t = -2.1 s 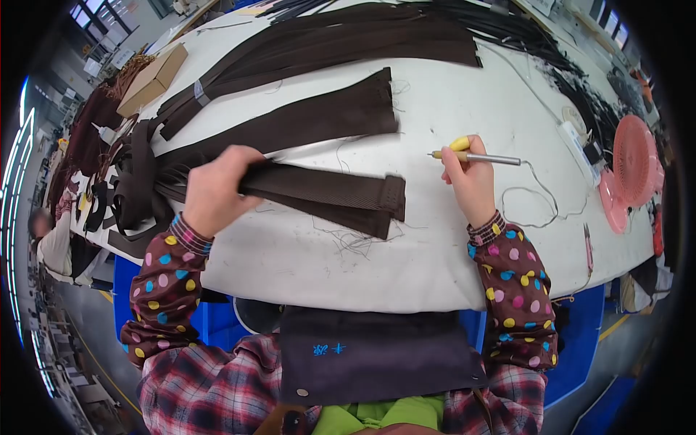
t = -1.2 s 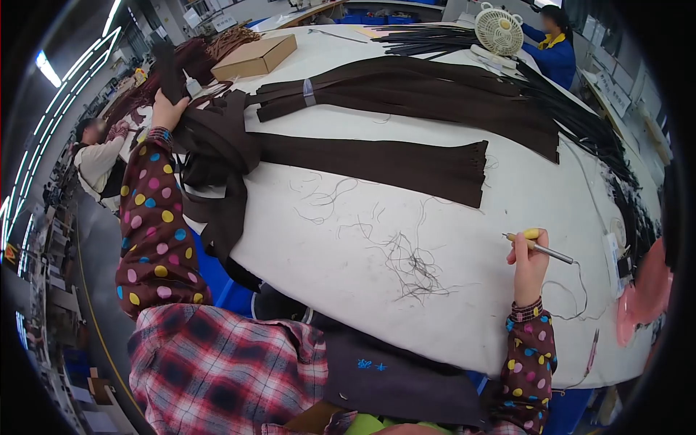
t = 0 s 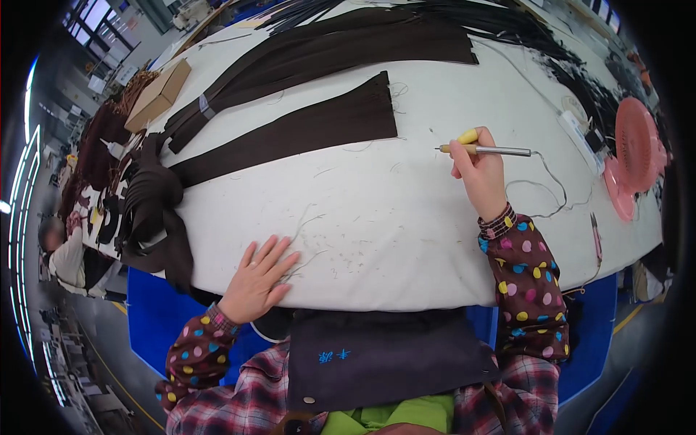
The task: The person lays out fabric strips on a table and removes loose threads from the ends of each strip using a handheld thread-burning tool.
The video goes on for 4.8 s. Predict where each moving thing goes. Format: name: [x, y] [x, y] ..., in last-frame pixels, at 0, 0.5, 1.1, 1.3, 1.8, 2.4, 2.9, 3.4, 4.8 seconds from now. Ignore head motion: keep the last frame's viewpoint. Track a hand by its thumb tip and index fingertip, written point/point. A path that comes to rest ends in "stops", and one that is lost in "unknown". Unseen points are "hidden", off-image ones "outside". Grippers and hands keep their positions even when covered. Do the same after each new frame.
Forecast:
corded thread-burning pen: [485, 150] [488, 149] [485, 152] [484, 152] [484, 152] [477, 157] [475, 168] [429, 184] [435, 185]
wide bunch of brown fabric strips: [294, 132] [294, 132] [299, 156] [296, 197] [289, 160] [317, 161] [319, 138] stops
single brown fabric strip: hidden hidden hidden hidden hidden [349, 173] [371, 180] [372, 187] [380, 180]
left hand: [286, 288]/[297, 256] [267, 173]/[266, 157] [218, 158]/[212, 167] [213, 176]/[209, 183] [390, 173]/[390, 130] [359, 117]/[350, 97] [376, 196]/[374, 167] [382, 192]/[377, 171] [374, 176]/[371, 169]
right hand: [451, 142]/[460, 145] [455, 141]/[465, 145] [453, 142]/[464, 145] [451, 144]/[462, 148] [451, 143]/[462, 146] [444, 151]/[456, 152] [439, 152]/[440, 152] [408, 186]/[411, 166] [413, 186]/[418, 173]

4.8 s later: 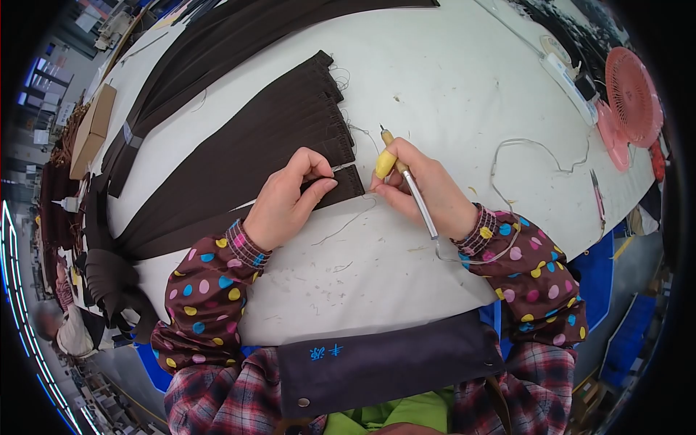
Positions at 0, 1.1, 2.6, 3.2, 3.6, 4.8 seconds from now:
corded thread-burning pen: [410, 182] [436, 173] [421, 166] stops
single brown fabric strip: [337, 187] [352, 197] [348, 195] [347, 200] [346, 200] hidden
left hand: [329, 183]/[323, 175] [358, 209]/[361, 192] [339, 205]/[343, 190] [344, 195]/[347, 188] [345, 195]/[347, 187] unknown
right hand: [382, 187]/[385, 170] [400, 152]/[394, 136] [374, 184]/[391, 175] [370, 188]/[387, 176] [370, 188]/[387, 175] [372, 180]/[389, 171]

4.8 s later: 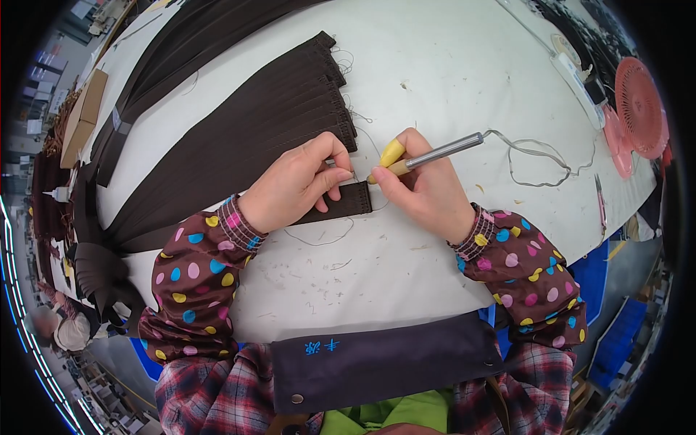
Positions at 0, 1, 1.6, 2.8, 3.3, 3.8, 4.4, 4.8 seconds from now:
single brown fabric strip: hidden [331, 204] [332, 205] [351, 182] [347, 188] [349, 181] [335, 197] [332, 196]

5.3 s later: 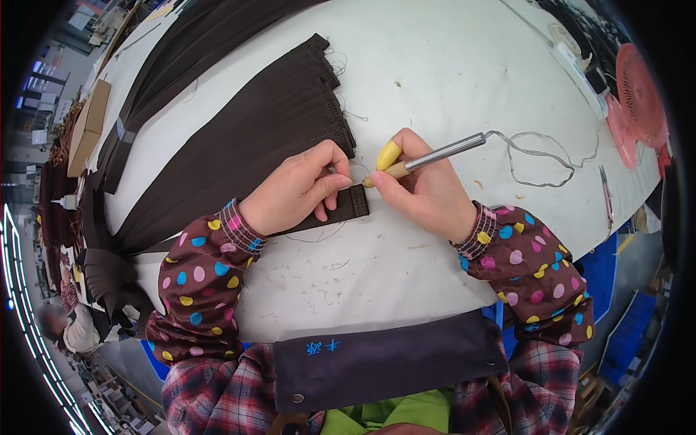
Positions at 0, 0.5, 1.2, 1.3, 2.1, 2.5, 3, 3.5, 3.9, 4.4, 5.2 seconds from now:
corded thread-burning pen: [425, 160] [419, 162] [442, 150] [439, 151] [423, 160] [427, 158] [432, 157] [402, 193] [414, 182] [425, 166] [432, 164]
single brown fabric strip: [334, 212] [333, 213] [352, 211] [353, 209] [340, 210] [340, 211] [336, 205] [338, 214] [332, 237] [303, 251] [303, 251]
left hand: [347, 178]/[340, 177] [349, 177]/[342, 177] [365, 187]/[353, 173] [367, 184]/[353, 173] [351, 165]/[343, 167] [351, 168]/[343, 170] [356, 222]/[340, 187] [348, 195]/[333, 187] [344, 221]/[342, 210] [343, 206]/[338, 172] [344, 208]/[342, 201]
right hand: [372, 178]/[389, 166] [371, 181]/[385, 169] [387, 161]/[403, 153] [386, 163]/[402, 155] [375, 177]/[393, 162] unknown

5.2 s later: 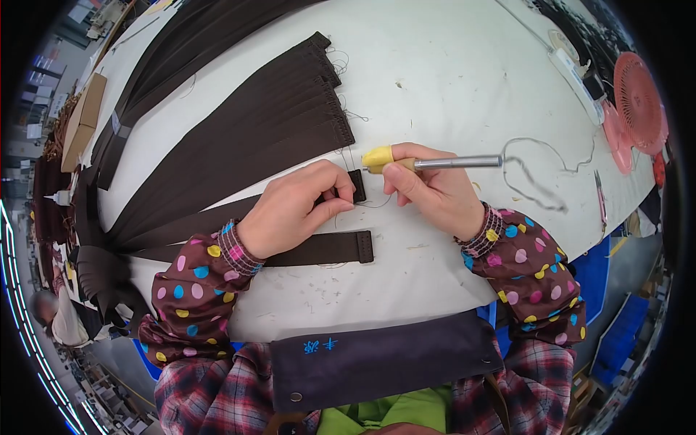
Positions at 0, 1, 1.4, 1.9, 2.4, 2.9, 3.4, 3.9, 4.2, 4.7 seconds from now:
corded thread-burning pen: [433, 164] [427, 161] [425, 161] [421, 163] [430, 153] [422, 158] stops
single brown fabric strip: [329, 196] [328, 197] [324, 193] [323, 192] [334, 192] [329, 181] [335, 193] [335, 199] stops
left hand: [343, 206]/[342, 200] [346, 203]/[341, 194] [348, 194]/[334, 185] [347, 193]/[334, 182] [335, 213]/[341, 186] [341, 191]/[339, 181] [340, 188]/[337, 178] [340, 177]/[331, 175] [339, 162]/[330, 164] [338, 161]/[331, 163]
right hand: [385, 170]/[377, 166] [380, 181]/[393, 168] [377, 183]/[391, 168] [374, 186]/[390, 170] [385, 174]/[396, 165] [374, 176]/[389, 165] [369, 180]/[385, 166] [374, 172]/[389, 162] stops

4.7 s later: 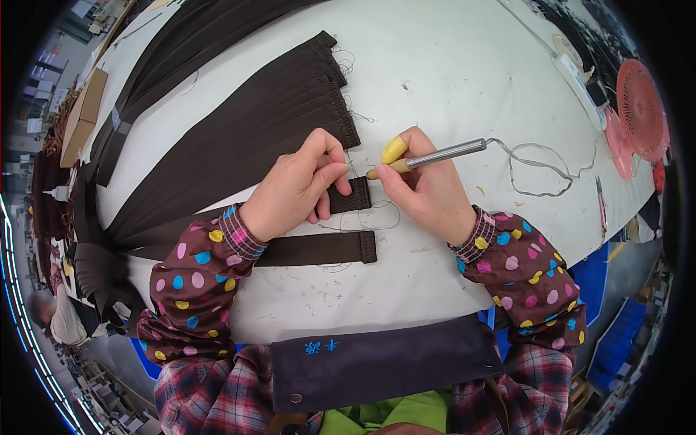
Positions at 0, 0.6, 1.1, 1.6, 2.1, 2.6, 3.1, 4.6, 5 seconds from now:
corded thread-burning pen: [427, 160] [429, 154] [423, 158] [426, 159] [445, 153] [443, 161] [426, 167] stops
single brown fabric strip: [339, 201] [341, 196] [346, 192] [344, 195] [328, 180] [340, 188] [343, 197] stops
left hand: [343, 163]/[335, 165] [346, 172]/[338, 166] [348, 164]/[332, 158] [350, 166]/[332, 154] [329, 193]/[313, 170] [344, 203]/[340, 174] [346, 189]/[338, 184] [353, 181]/[351, 178] [356, 178]/[351, 176]
right hand: [380, 171]/[394, 161] [379, 166]/[393, 157] [374, 169]/[390, 161] [376, 168]/[393, 160] [394, 156]/[408, 148] [391, 171]/[406, 161] [375, 185]/[391, 171] stops

